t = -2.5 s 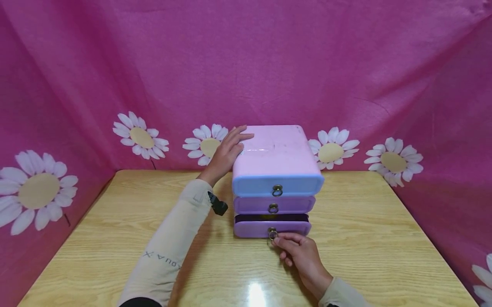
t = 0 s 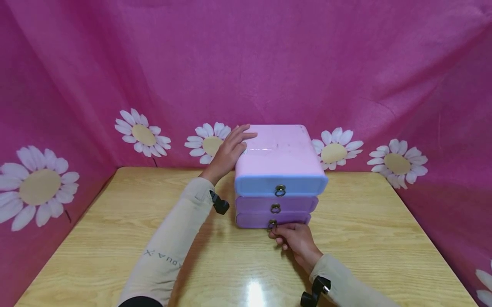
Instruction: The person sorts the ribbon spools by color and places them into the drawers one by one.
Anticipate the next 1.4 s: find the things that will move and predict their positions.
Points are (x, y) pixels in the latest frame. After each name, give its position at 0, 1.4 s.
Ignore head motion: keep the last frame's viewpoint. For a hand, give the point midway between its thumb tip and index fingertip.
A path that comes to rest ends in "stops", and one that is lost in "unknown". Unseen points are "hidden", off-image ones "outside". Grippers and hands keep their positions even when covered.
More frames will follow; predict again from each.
right hand: (274, 227) (283, 234)

